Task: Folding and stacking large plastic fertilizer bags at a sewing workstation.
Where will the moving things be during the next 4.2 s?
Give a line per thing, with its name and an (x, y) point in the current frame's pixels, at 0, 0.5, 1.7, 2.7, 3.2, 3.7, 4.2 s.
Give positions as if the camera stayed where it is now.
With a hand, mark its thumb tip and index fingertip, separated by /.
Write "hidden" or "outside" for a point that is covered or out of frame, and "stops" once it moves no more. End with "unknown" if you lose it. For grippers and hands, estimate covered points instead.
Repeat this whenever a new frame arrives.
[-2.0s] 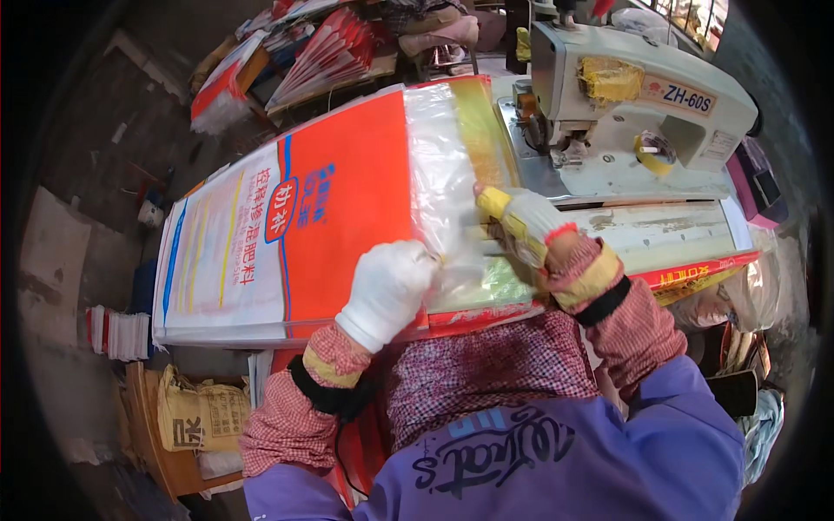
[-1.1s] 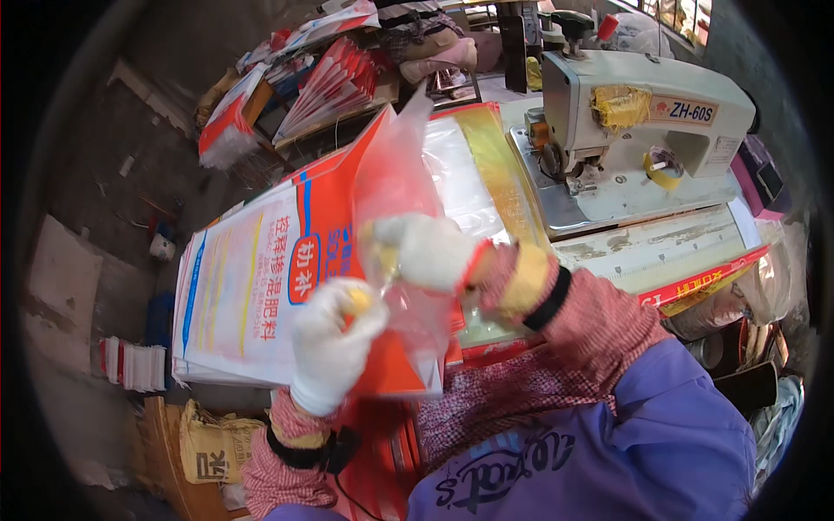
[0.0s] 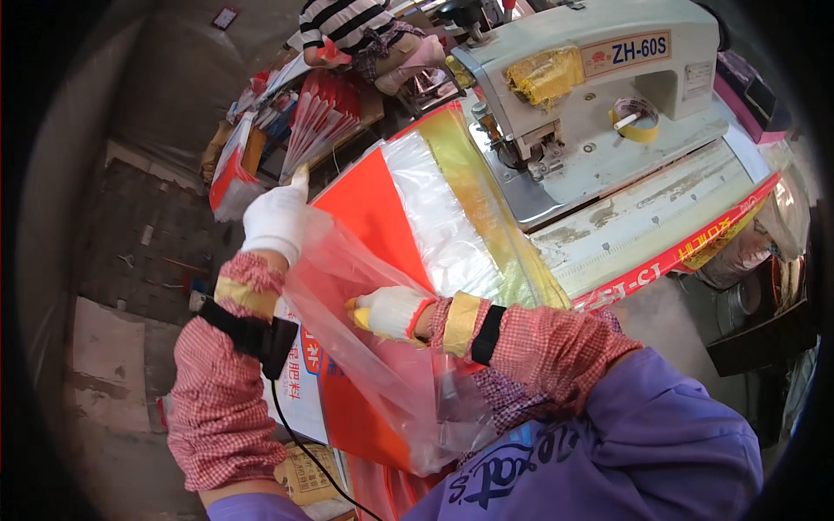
orange and white fertilizer bag: (341, 358) (386, 313) (420, 319) (469, 292) (426, 227) (440, 251) (453, 243)
left hand: (298, 200)/(301, 185) (305, 48)/(295, 50) (398, 95)/(394, 94) (478, 155)/(483, 150) (440, 128)/(439, 120) (568, 237)/(557, 247) (539, 418)/(536, 413)
right hand: (353, 321)/(346, 309) (463, 423)/(439, 416) (457, 325)/(462, 313) (606, 346)/(603, 327) (513, 202)/(516, 197) (509, 208)/(502, 198) (496, 248)/(494, 240)

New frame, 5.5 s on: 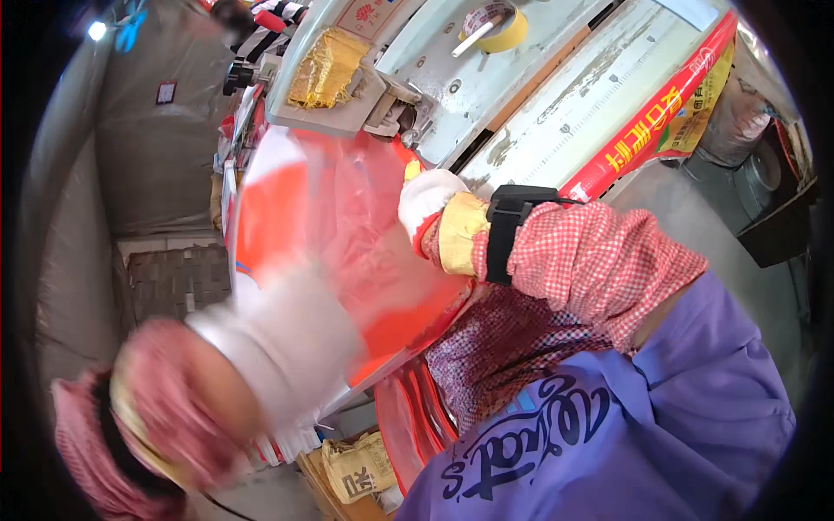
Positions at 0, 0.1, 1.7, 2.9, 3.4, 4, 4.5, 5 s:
orange and white fertilizer bag: (326, 234) (328, 251) (351, 265) (255, 241) (219, 245) (337, 307) (333, 346) (349, 335)
left hand: (322, 353)/(306, 350) (380, 397)/(371, 400) (354, 241)/(347, 230) (205, 316)/(178, 294) (194, 286)/(190, 276) (324, 388)/(324, 385) (284, 288)/(281, 273) (303, 238)/(319, 249)
right hand: (480, 155)/(490, 160) (478, 146)/(487, 152) (448, 217)/(453, 217) (337, 244)/(334, 242) (319, 162)/(326, 144) (435, 417)/(433, 410) (335, 247)/(338, 236) (383, 256)/(388, 247)

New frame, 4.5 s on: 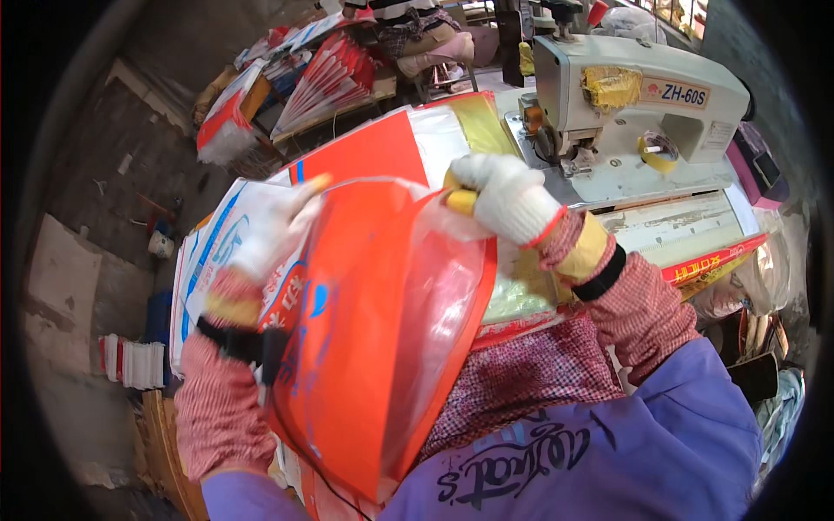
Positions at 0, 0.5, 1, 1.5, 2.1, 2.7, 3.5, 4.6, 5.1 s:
orange and white fertilizer bag: (345, 306) (410, 283) (390, 323) (291, 392) (278, 455) (249, 459) (312, 455) (401, 474) (401, 474)
orange and white fertilizer bag: (345, 163) (345, 163) (345, 163) (345, 163) (345, 163) (345, 163) (345, 163) (310, 246) (316, 251)
left hand: (317, 200)/(320, 182) (380, 165)/(372, 190) (395, 153)/(385, 175) (372, 410)/(370, 397) (374, 461)/(384, 428) (316, 469)/(314, 473) (398, 505)/(405, 502) (449, 234)/(439, 228) (471, 340)/(468, 329)
right hand: (453, 198)/(456, 190) (511, 239)/(512, 234) (467, 301)/(460, 289) (516, 287)/(493, 287) (503, 225)/(479, 193) (464, 216)/(455, 214) (383, 367)/(385, 366) (446, 410)/(434, 403) (465, 252)/(468, 261)

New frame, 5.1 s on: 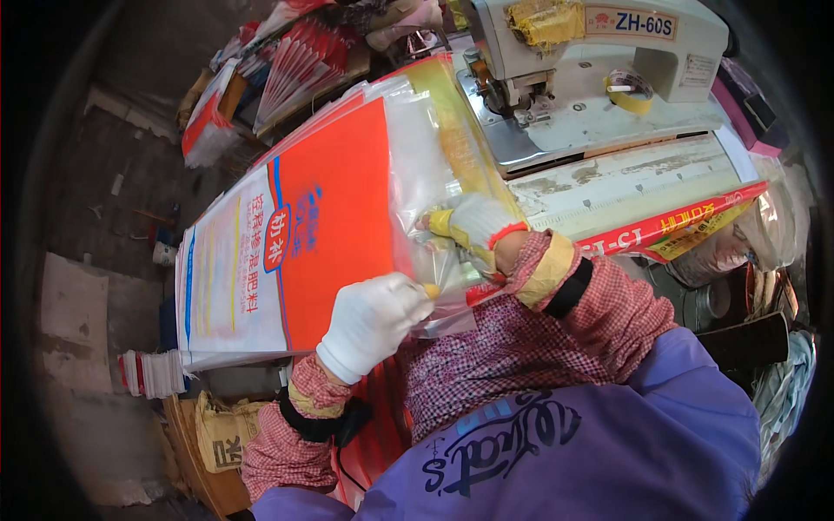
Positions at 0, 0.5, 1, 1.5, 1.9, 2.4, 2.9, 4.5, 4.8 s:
orange and white fertilizer bag: (300, 234) (313, 240) (304, 242) (312, 260) (320, 303) (321, 317) (314, 295) (339, 256) (335, 285)
left hand: (427, 311)/(424, 300) (210, 245)/(216, 247) (362, 202)/(369, 212) (389, 316)/(383, 314) (366, 251)/(351, 230) (387, 179)/(389, 176) (306, 104)/(302, 107) (341, 5)/outside (377, 30)/(368, 29)
right hand: (421, 221)/(429, 229) (470, 213)/(476, 207) (400, 228)/(416, 217) (360, 149)/(358, 140) (357, 178)/(350, 184) (332, 262)/(347, 233) (341, 266)/(351, 260) (466, 251)/(472, 235) (441, 237)/(441, 218)

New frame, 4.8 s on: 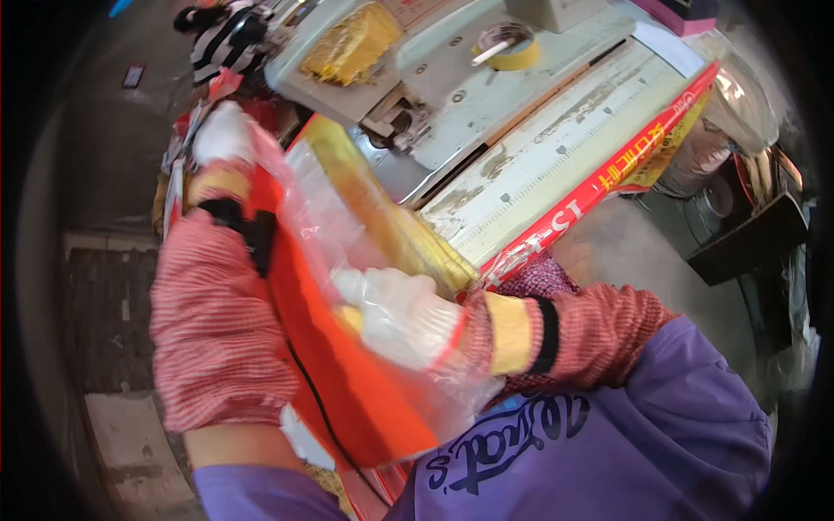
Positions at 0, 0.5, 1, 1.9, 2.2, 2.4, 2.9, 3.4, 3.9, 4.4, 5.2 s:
orange and white fertilizer bag: (332, 345) (383, 308) (381, 307) (295, 183) (309, 218) (317, 206) (313, 235) (314, 258) (324, 281) (325, 307) (314, 253)
left hand: (249, 117)/(243, 119) (358, 142)/(360, 139) (359, 152)/(368, 144) (423, 225)/(439, 212) (347, 299)/(391, 292) (359, 285)/(329, 288) (343, 335)/(278, 310) (490, 448)/(484, 434) (476, 454)/(472, 453) (454, 452)/(449, 450) (283, 367)/(264, 323)
right hand: (351, 315)/(352, 292) (550, 309)/(543, 285) (550, 304)/(576, 295) (403, 177)/(403, 170) (415, 193)/(401, 182) (409, 191)/(402, 175) (403, 188)/(401, 181) (402, 273)/(393, 262) (433, 341)/(432, 327) (424, 217)/(431, 192) (392, 222)/(385, 222)

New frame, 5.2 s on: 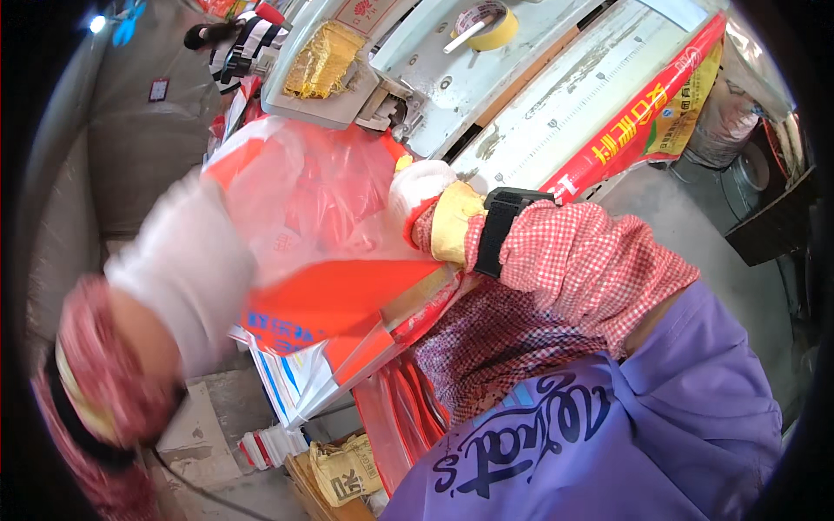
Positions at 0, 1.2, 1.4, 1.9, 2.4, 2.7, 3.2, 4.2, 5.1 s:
orange and white fertilizer bag: (319, 241) (324, 217) (347, 258) (315, 221) (302, 237) (305, 241) (296, 228) (268, 237) (303, 299)
left hand: (282, 331)/(271, 298) (482, 351)/(464, 332) (280, 238)/(287, 204) (523, 288)/(490, 274) (386, 272)/(396, 270) (406, 221)/(419, 197) (443, 285)/(433, 266) (183, 328)/(168, 316) (313, 369)/(313, 363)
right hand: (400, 206)/(394, 207) (431, 150)/(442, 144) (436, 194)/(442, 181) (414, 191)/(416, 188) (441, 206)/(446, 164) (427, 173)/(439, 185) (448, 199)/(456, 185) (386, 195)/(381, 186) (406, 348)/(397, 346)

